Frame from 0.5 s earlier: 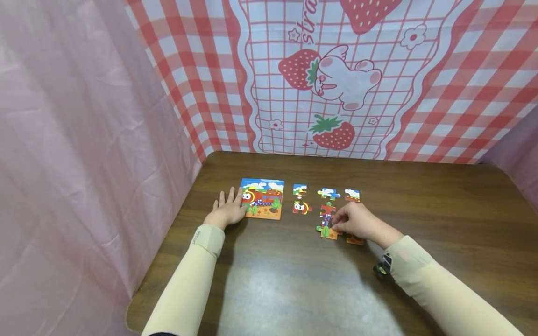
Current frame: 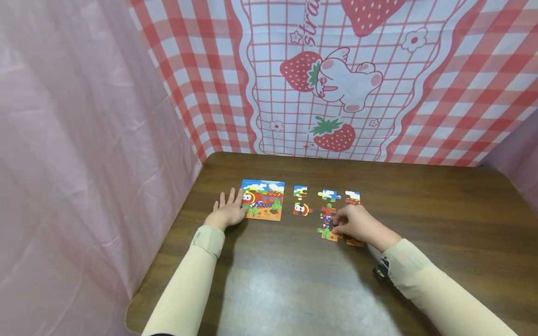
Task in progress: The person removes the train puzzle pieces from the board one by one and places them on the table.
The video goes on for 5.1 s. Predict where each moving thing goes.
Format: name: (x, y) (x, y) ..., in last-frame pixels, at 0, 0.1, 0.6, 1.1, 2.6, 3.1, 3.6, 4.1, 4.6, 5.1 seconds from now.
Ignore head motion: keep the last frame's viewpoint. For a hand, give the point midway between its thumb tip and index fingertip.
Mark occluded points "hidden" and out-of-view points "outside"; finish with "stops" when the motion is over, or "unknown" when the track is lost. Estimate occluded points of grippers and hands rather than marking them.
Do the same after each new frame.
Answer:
right hand: (337, 228) (337, 229) (337, 231) (337, 232) (280, 204) (266, 205) (254, 206) (255, 211) (254, 210) (254, 201)

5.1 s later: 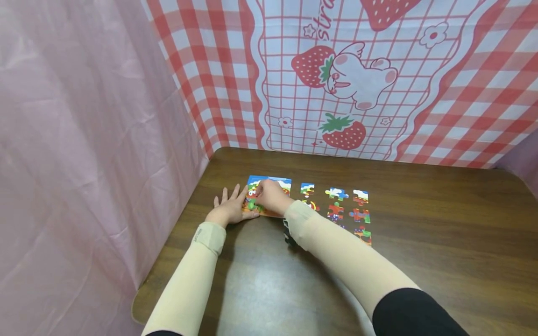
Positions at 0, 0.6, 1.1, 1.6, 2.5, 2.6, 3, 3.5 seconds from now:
corner puzzle piece with green cactus: (253, 205) (254, 204) (269, 201) (286, 208) (305, 225) (307, 227) stops
right hand: (261, 198) (261, 199) (278, 196) (294, 203) (315, 220) (315, 222) stops

